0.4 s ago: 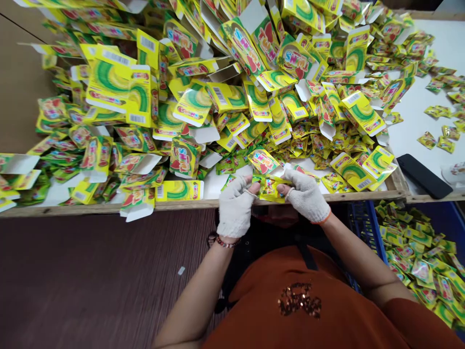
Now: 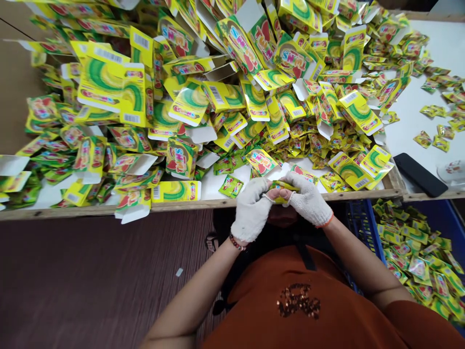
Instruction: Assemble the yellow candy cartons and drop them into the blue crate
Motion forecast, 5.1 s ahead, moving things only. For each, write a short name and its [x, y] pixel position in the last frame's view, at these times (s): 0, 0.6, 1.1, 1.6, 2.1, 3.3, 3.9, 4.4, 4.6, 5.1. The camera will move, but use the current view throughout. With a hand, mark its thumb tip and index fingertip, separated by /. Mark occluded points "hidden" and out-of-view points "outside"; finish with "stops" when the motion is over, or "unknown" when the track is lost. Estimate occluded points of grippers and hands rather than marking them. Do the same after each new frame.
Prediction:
yellow candy carton: [262, 161] [267, 173] [272, 185] [278, 180] [283, 191] [285, 189] [286, 191] outside hidden hidden
bunch of candy sachets: [280, 192] [295, 170] [287, 180] [290, 174] hidden hidden hidden hidden hidden hidden
left hand: [275, 188]/[274, 184] [263, 181]/[268, 163] [271, 193]/[274, 174] [277, 190]/[276, 167] [283, 188]/[284, 171] [285, 184]/[283, 181] [281, 199]/[288, 192] [255, 172]/[256, 173] [269, 168]/[269, 170] [268, 158]/[260, 168]
right hand: [279, 189]/[281, 184] [292, 167]/[293, 164] [288, 180]/[285, 179] [293, 176]/[291, 171] [288, 187]/[293, 196] [292, 185]/[283, 181] [294, 194]/[282, 189] [382, 151]/[347, 169] [315, 161]/[314, 166] [300, 155]/[295, 153]

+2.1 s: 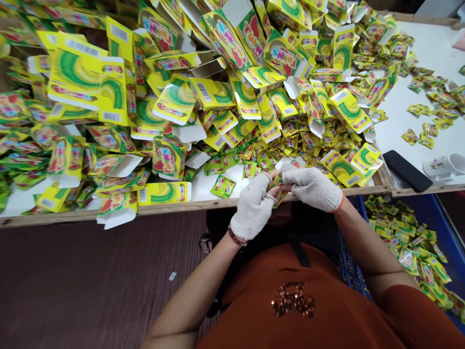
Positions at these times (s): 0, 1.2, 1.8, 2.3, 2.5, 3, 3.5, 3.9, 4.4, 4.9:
yellow candy carton: [275, 190] [277, 188] [278, 190] [460, 212] hidden hidden hidden hidden hidden hidden
bunch of candy sachets: hidden hidden hidden hidden hidden [288, 146] [274, 176] [276, 184] [277, 183] [274, 185]
left hand: [277, 187]/[276, 170] [277, 183]/[276, 180] [274, 198]/[281, 191] [247, 172]/[249, 172] [263, 167]/[263, 169] [260, 157]/[253, 167] [270, 175]/[263, 172] [265, 172]/[259, 186] [270, 175]/[262, 187] [266, 173]/[262, 179]
right hand: [281, 186]/[287, 194] [285, 184]/[276, 180] [287, 193]/[275, 188] [371, 148]/[339, 167] [308, 160]/[307, 165] [293, 154]/[288, 152] [285, 168]/[280, 167] [283, 174]/[278, 175] [285, 171]/[284, 177] [277, 185]/[279, 181]

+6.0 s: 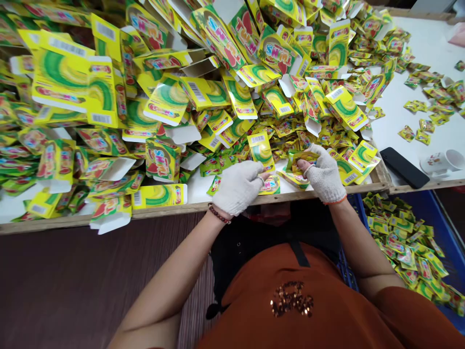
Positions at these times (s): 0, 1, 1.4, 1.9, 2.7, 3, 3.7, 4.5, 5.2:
yellow candy carton: [266, 184] [266, 184] [266, 184] [256, 186] [267, 194] [264, 190] [272, 183] [267, 180] [266, 182]
bunch of candy sachets: [302, 161] [285, 181] [284, 188] [283, 181] [282, 182] [277, 182] hidden hidden hidden
left hand: [269, 174]/[266, 177] [265, 201]/[252, 157] [264, 205]/[260, 173] [251, 196]/[253, 161] [263, 201]/[263, 187] [260, 198]/[259, 182] [274, 186]/[268, 163] [262, 173]/[259, 163] [261, 182]/[264, 179]
right hand: [293, 161]/[296, 152] [277, 181]/[278, 175] [279, 191]/[276, 186] [275, 179]/[276, 171] [276, 180]/[280, 184] [280, 186]/[275, 179] [278, 184]/[270, 185] [273, 169]/[270, 162] [275, 180]/[267, 178]

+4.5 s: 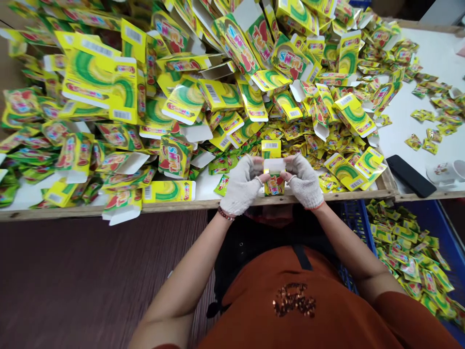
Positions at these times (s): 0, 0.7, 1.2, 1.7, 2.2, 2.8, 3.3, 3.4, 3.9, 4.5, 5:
yellow candy carton: [274, 181] [273, 183] [381, 185] hidden hidden hidden hidden hidden hidden hidden hidden
bunch of candy sachets: hidden hidden hidden hidden [283, 176] [278, 189] [281, 194] [282, 192] [285, 176] [280, 177] [303, 171]
left hand: [269, 174]/[267, 164] [269, 182]/[270, 180] [255, 174]/[255, 167] [250, 178]/[252, 170] [264, 175]/[260, 168] [275, 184]/[268, 171] [278, 184]/[270, 182] [279, 185]/[269, 181] [276, 176]/[265, 174] [278, 175]/[269, 172] [275, 164]/[289, 161]
right hand: [280, 171]/[278, 164] [281, 181]/[274, 179] [352, 160]/[333, 160] [300, 153]/[295, 144] [291, 170]/[288, 168] [280, 176]/[282, 183] [280, 181]/[284, 185] [286, 173]/[287, 175] [283, 175]/[285, 173] [280, 175]/[285, 175] [301, 167]/[301, 158]

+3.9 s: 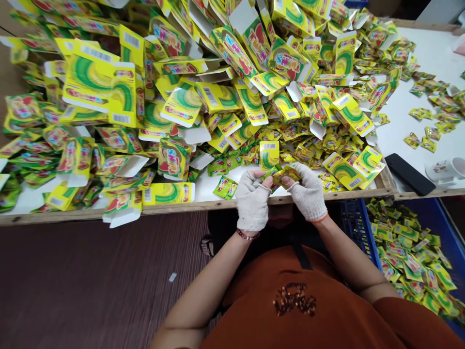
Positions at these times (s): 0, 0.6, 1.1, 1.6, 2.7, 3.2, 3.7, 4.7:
yellow candy carton: [270, 156] [270, 156] [269, 151] [260, 181] [269, 186] [271, 180] [268, 182] [267, 184]
bunch of candy sachets: [283, 176] [278, 177] [301, 171] [293, 176] [280, 178] [279, 170] hidden hidden
left hand: [273, 176]/[263, 175] [276, 175]/[267, 173] [273, 165]/[287, 162] [266, 189]/[262, 181] [268, 193]/[270, 175] [273, 186]/[272, 168] unknown
right hand: [281, 175]/[283, 173] [278, 175]/[283, 175] [299, 167]/[299, 159] [292, 172]/[291, 166] [280, 178]/[278, 178] [281, 180]/[277, 180] [282, 179]/[275, 180] [272, 175]/[269, 177]

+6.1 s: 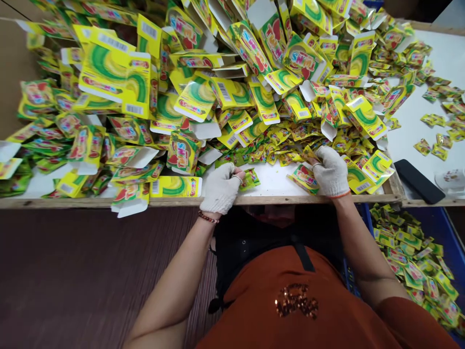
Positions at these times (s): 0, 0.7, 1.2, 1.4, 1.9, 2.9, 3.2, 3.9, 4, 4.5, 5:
yellow candy carton: [305, 178] [305, 178] [305, 178] [310, 181] [281, 159] [277, 182] [281, 181] [280, 181] stops
bunch of candy sachets: [311, 157] [277, 185] [347, 161] [362, 165] [301, 178] [287, 171] [287, 166] hidden hidden hidden hidden
left hand: [244, 174]/[243, 178] [270, 174]/[271, 177] [308, 171]/[311, 163] [305, 186]/[316, 175] [286, 154]/[275, 155] [274, 190]/[274, 172] [278, 188]/[276, 171] [274, 177]/[271, 163] [272, 177]/[263, 166] [274, 173]/[273, 163] [277, 172]/[275, 172]
right hand: [310, 160]/[310, 160] [283, 183]/[287, 186] [335, 163]/[340, 157] [358, 161]/[360, 157] [298, 180]/[298, 177] [291, 179]/[286, 170] [294, 179]/[290, 182] [286, 179]/[280, 181] [288, 174]/[287, 168] [284, 172]/[283, 162] [280, 171]/[278, 174]

